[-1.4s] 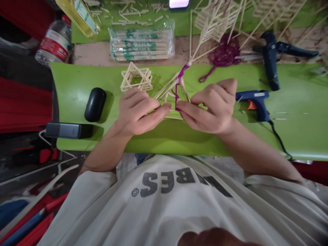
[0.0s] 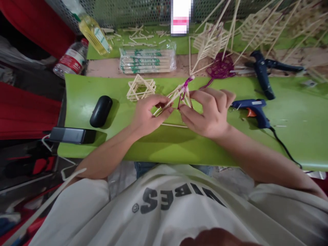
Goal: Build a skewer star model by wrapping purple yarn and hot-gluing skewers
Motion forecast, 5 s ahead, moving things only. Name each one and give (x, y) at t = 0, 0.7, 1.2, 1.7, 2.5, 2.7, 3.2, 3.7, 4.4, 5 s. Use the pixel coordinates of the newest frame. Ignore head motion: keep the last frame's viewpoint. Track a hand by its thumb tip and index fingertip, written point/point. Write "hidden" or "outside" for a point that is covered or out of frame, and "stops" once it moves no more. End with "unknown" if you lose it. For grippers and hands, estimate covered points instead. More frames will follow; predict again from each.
skewer pyramid frame with purple yarn: (179, 100) (180, 99) (181, 98) (181, 101) (179, 124) (179, 124) (180, 124) stops
left hand: (177, 112)/(173, 106) (175, 110)/(172, 106) (177, 111)/(172, 108) (175, 110)/(174, 108) (161, 114)/(166, 117) (162, 117)/(167, 118) (166, 119)/(166, 120) (164, 118)/(168, 116) (164, 116)/(169, 117) (169, 119)/(171, 121)
right hand: (182, 109)/(181, 107) (180, 112)/(181, 107) (180, 115)/(182, 108) (198, 101)/(191, 91) (191, 110)/(185, 110) (197, 113)/(191, 114) (196, 107)/(195, 111) (201, 103)/(196, 106) (177, 116)/(179, 102) (192, 114)/(188, 110)

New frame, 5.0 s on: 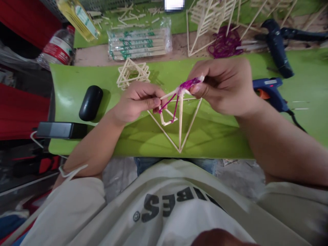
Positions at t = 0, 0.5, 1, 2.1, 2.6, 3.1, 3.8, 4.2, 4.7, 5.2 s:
left hand: (163, 102)/(166, 106) (164, 102)/(166, 107) (160, 102)/(165, 104) (159, 104)/(160, 107) (159, 105)/(162, 107) (162, 105)/(162, 106) (166, 113)/(165, 108) (165, 118)/(175, 93) (170, 122)/(174, 101) (171, 116)/(171, 106)
right hand: (190, 91)/(186, 91) (187, 97)/(185, 93) (192, 91)/(195, 86) (201, 116)/(211, 118) (212, 113)/(219, 113) (189, 91)/(190, 90) (188, 102)/(192, 99) (187, 101)/(194, 101) (188, 105)/(199, 99) (191, 110)/(200, 103)

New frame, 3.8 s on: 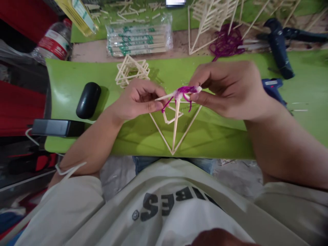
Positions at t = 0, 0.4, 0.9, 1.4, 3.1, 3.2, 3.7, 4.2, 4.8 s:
left hand: (165, 112)/(165, 107) (164, 117)/(175, 92) (169, 122)/(174, 100) (170, 115)/(170, 105) (174, 116)/(167, 106) (173, 116)/(165, 106) (178, 116)/(172, 106) (180, 116)/(176, 111) (179, 107)/(169, 110)
right hand: (188, 101)/(193, 98) (187, 100)/(194, 100) (188, 105)/(199, 98) (191, 110)/(200, 102) (169, 112)/(177, 120) (173, 108)/(177, 117) (174, 108)/(181, 118) (177, 103)/(176, 118) (175, 101)/(172, 119)

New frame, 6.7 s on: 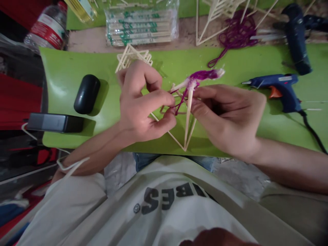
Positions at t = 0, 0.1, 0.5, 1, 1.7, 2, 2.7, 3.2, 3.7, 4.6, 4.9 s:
skewer pyramid frame with purple yarn: (187, 104) (187, 104) (186, 103) (185, 104) (184, 100) stops
left hand: (171, 101)/(170, 105) (174, 104)/(169, 104) (182, 105)/(173, 103) (181, 104)/(178, 104) (177, 101)/(181, 101) (178, 101)/(185, 100) (178, 97)/(180, 98) (185, 101)/(176, 95) (187, 101)/(180, 99) (186, 98)/(170, 96) (187, 103)/(171, 97)
right hand: (187, 100)/(182, 98) (188, 101)/(182, 98) (187, 108)/(182, 107) (188, 109)/(186, 110) (190, 102)/(186, 104) (188, 101)/(187, 103) (195, 98)/(190, 102) (193, 102)/(191, 102) (190, 105)/(191, 104) (187, 100)/(181, 100) (187, 105)/(187, 106)

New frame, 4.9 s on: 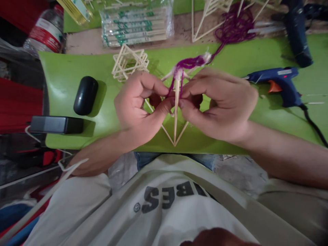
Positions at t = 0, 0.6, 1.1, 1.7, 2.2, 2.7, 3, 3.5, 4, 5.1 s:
left hand: (180, 101)/(165, 96) (171, 94)/(177, 95) (120, 69)/(138, 80) (169, 118)/(156, 116) (173, 105)/(179, 98) (184, 99)/(177, 99) (184, 99)/(179, 98) (174, 97)/(174, 100) (168, 92)/(158, 99) (178, 93)/(171, 93)
right hand: (181, 103)/(181, 104) (187, 99)/(189, 102) (189, 98)/(190, 98) (188, 97)/(187, 97) (176, 96)/(179, 99) (172, 98)/(176, 97) (174, 97)/(177, 99) (172, 97)/(179, 98) (183, 93)/(180, 95) (181, 94)/(176, 94)

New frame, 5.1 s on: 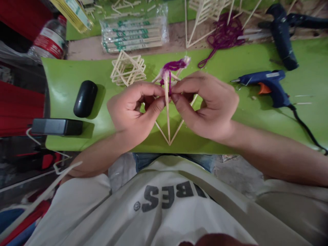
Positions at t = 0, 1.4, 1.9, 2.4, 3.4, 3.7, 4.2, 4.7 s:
left hand: (170, 95)/(164, 95) (172, 103)/(171, 100) (163, 98)/(171, 101) (170, 106)/(168, 99) (171, 98)/(159, 95) (166, 100)/(164, 99) (167, 106)/(158, 102) (167, 108)/(169, 96)
right hand: (173, 96)/(168, 96) (188, 100)/(184, 104) (174, 87)/(177, 81) (201, 62)/(209, 88) (180, 96)/(169, 101) (182, 100)/(176, 102) (163, 97)/(171, 91) (169, 96)/(171, 98)

